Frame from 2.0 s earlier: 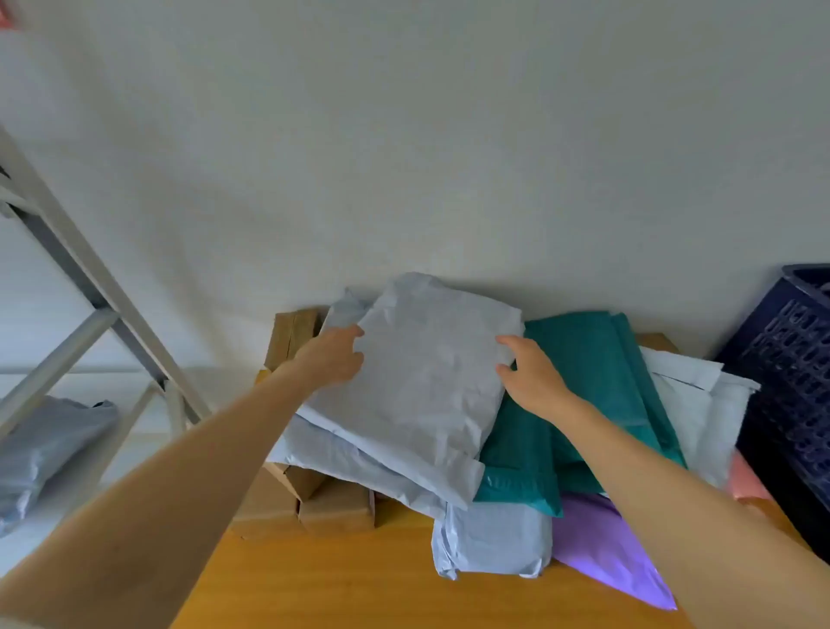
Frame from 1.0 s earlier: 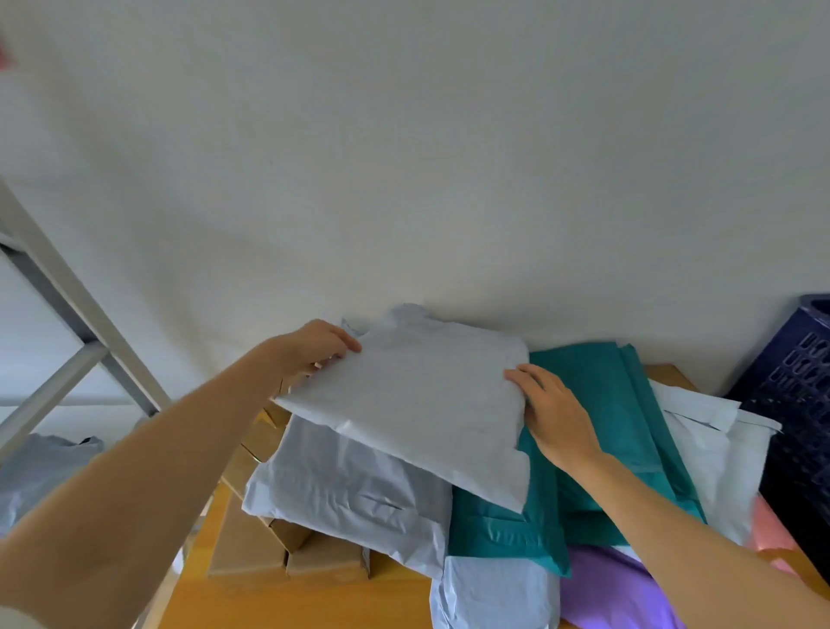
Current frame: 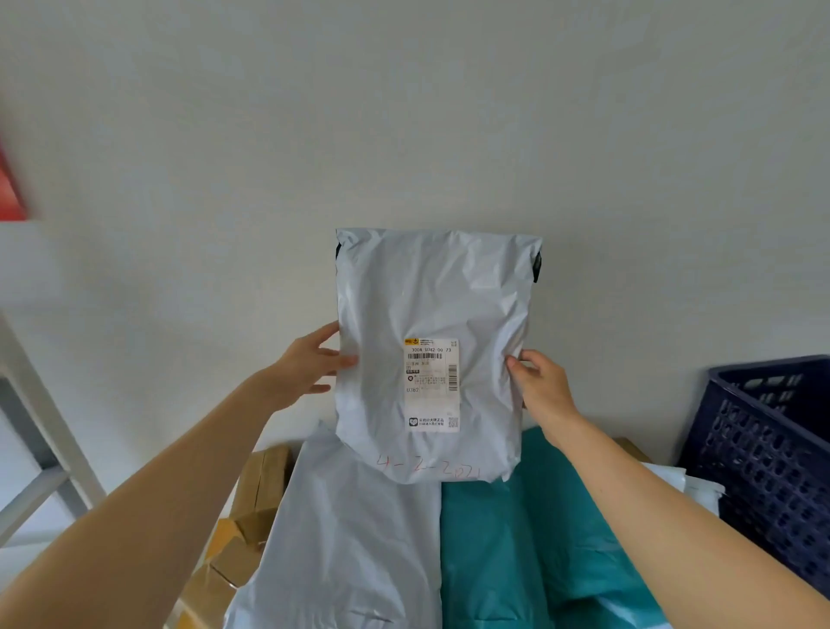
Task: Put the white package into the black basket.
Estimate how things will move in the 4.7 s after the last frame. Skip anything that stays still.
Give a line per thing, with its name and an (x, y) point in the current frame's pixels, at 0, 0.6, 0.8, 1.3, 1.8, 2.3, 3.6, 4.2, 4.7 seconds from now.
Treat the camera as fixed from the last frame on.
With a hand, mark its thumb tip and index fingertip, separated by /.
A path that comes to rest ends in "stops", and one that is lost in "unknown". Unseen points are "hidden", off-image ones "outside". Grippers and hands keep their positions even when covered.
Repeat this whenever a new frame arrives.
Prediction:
white mailer bag with red handwriting: (433, 353) (416, 373) (405, 388) (492, 444) outside outside outside outside outside
left hand: (358, 360)/(353, 323) (333, 371)/(330, 348) (321, 381)/(321, 353) (394, 417)/(397, 386) (691, 476)/(683, 437) outside outside outside outside
right hand: (509, 355)/(503, 359) (500, 374)/(500, 344) (493, 402)/(501, 359) (604, 484)/(622, 426) outside outside outside outside outside

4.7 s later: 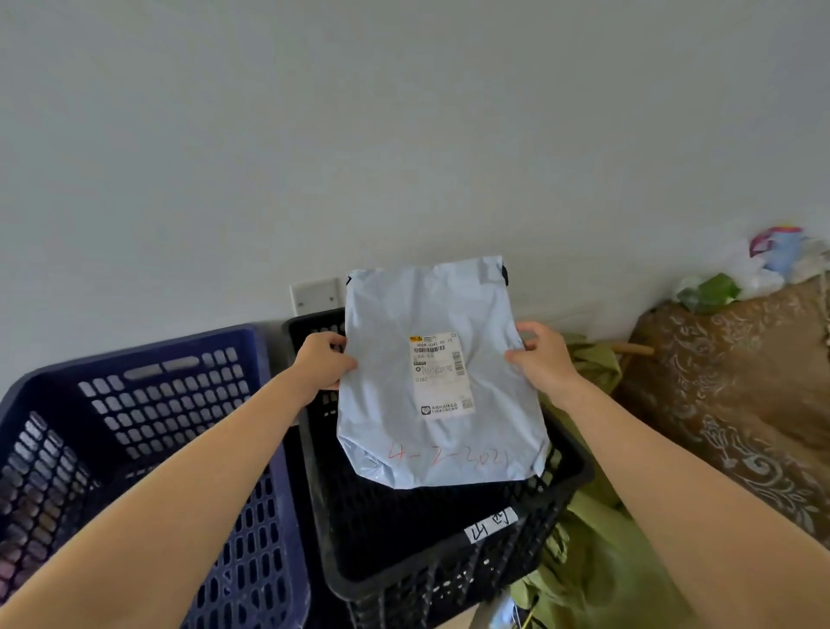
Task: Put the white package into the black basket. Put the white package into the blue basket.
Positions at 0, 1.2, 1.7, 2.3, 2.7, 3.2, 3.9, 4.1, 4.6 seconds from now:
white mailer bag with red handwriting: (437, 374) (406, 419) (409, 449) (410, 454) (410, 456) stops
left hand: (355, 365)/(354, 344) (353, 419)/(336, 415) (369, 429)/(349, 424) (367, 465)/(362, 442) (378, 458)/(369, 445) (357, 414)/(346, 390) (172, 418)/(178, 365) outside unknown
right hand: (509, 352)/(512, 331) (456, 399)/(447, 374) (450, 430)/(442, 397) (438, 438)/(429, 409) (427, 440)/(426, 416) (403, 399)/(407, 378) (287, 364)/(302, 321) (199, 408)/(216, 352) outside

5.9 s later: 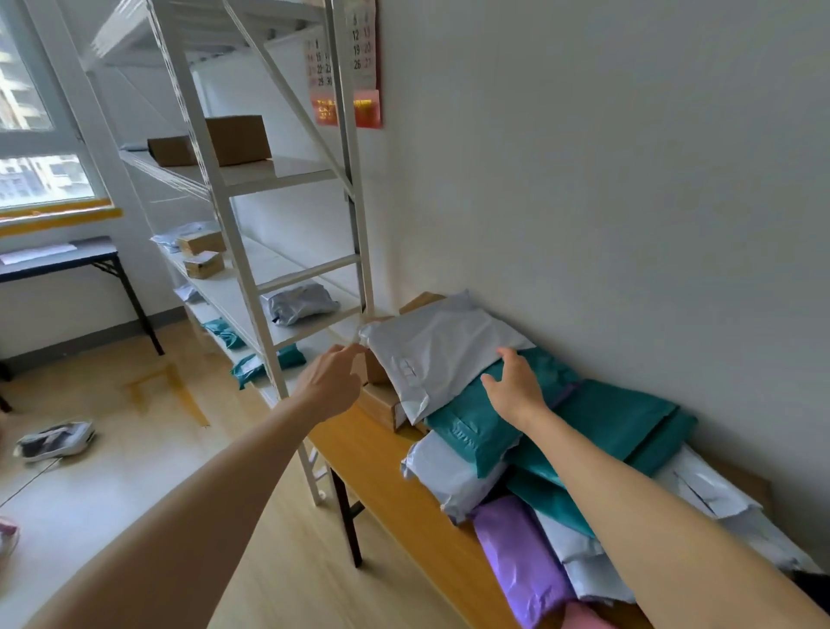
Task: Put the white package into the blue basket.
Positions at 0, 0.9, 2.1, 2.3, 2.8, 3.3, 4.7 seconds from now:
white mailer bag with barcode label: (438, 350) (438, 350) (443, 347) (433, 338) (435, 309) (442, 330) (375, 303)
left hand: (353, 366)/(362, 338) (359, 309)/(367, 299) (395, 298)/(411, 297) (403, 304)/(419, 304) (432, 308)/(436, 315) (425, 314)/(431, 336) (348, 271)/(363, 266)
right hand: (486, 373)/(498, 348) (435, 325)/(446, 313) (426, 308)/(435, 311) (432, 296)/(432, 299) (446, 264)/(448, 266) (444, 255)/(438, 252) (373, 313)/(409, 300)

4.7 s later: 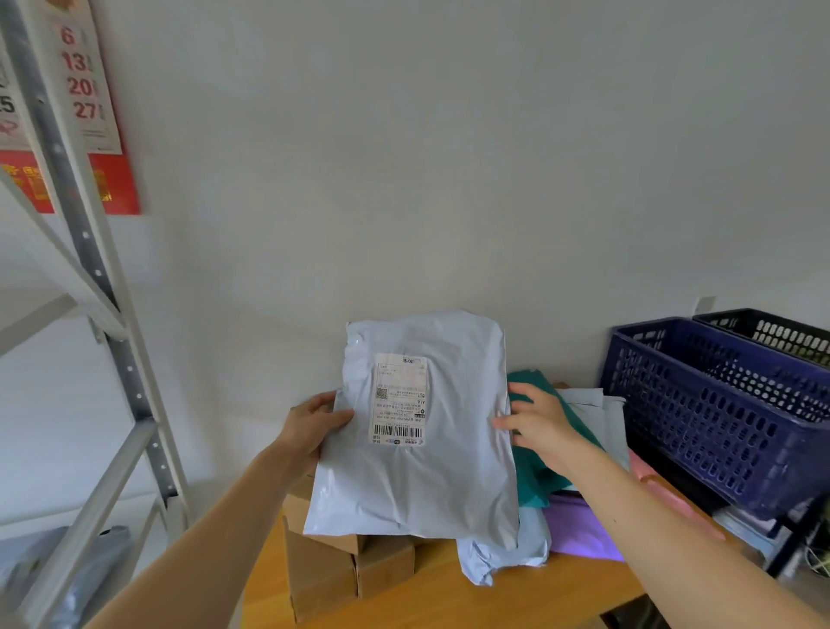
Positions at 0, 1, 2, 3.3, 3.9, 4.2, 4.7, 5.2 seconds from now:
white mailer bag with barcode label: (418, 428) (393, 466) (513, 406) (636, 485) outside outside outside outside
left hand: (353, 418)/(350, 401) (388, 396)/(406, 382) (452, 450)/(407, 442) (561, 425)/(560, 410) (744, 436)/(738, 419) (793, 422)/(787, 406) (808, 378)/(800, 368) (780, 363)/(767, 355)
right hand: (491, 425)/(498, 390) (424, 398)/(423, 357) (509, 324)/(509, 325) (743, 492)/(751, 461) outside outside outside outside

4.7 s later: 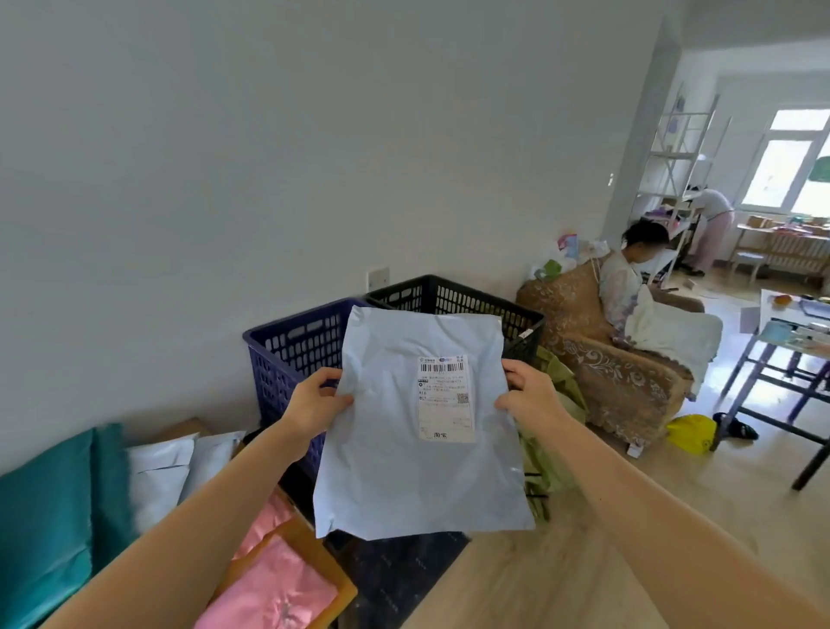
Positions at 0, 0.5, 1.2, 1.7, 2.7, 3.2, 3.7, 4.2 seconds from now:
white mailer bag with barcode label: (423, 424) (430, 365) (380, 357) (369, 393) (357, 408) (356, 409) (358, 410) (356, 397)
left hand: (353, 397)/(350, 382) (366, 364)/(358, 354) (327, 361)/(311, 356) (332, 391)/(309, 399) (347, 404)/(338, 383) (349, 402)/(338, 396) (353, 401)/(338, 399) (359, 372)/(340, 371)
right hand: (495, 405)/(490, 366) (475, 331)/(460, 307) (409, 315)/(392, 307) (374, 353)/(371, 354) (354, 391)/(346, 378) (360, 383)/(349, 379) (367, 391)/(360, 378) (379, 367)/(374, 354)

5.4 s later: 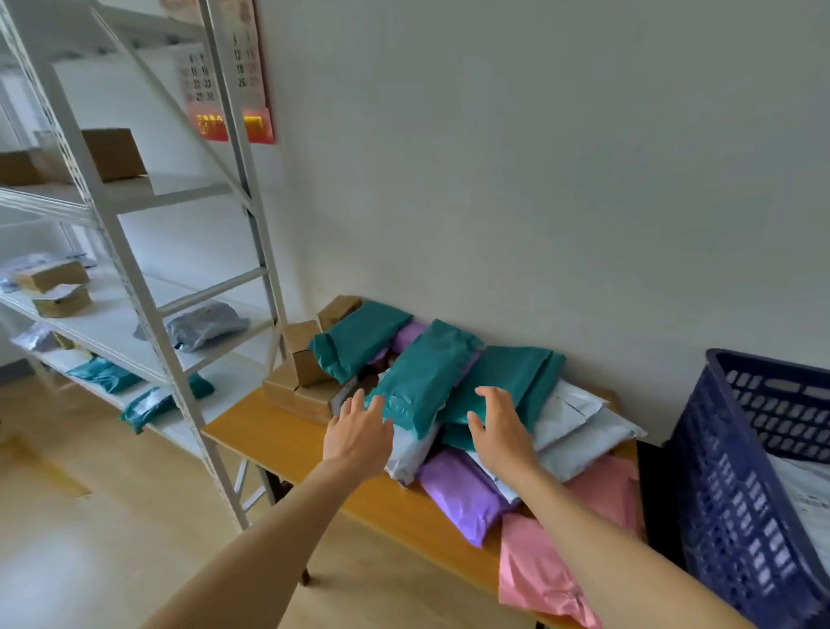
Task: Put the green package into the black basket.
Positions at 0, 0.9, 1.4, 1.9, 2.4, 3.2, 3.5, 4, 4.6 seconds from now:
small green mailer bag: (361, 337) (361, 337) (361, 337) (361, 337) (368, 353) (398, 336) (405, 326) (388, 319) (383, 296)
left hand: (389, 413)/(381, 388) (301, 333)/(304, 322) (315, 316)/(321, 309) (333, 326)/(343, 318) (343, 322)/(349, 328) (374, 318)/(381, 318) (386, 304)/(386, 315) (379, 298)/(384, 300) (384, 280)/(391, 276)
right hand: (473, 408)/(477, 387) (361, 343)/(370, 330) (360, 329)/(369, 318) (352, 329)/(369, 324) (352, 319)/(380, 328) (390, 314)/(404, 311) (401, 295)/(423, 293) (403, 300)/(429, 291) (389, 284)/(393, 279)

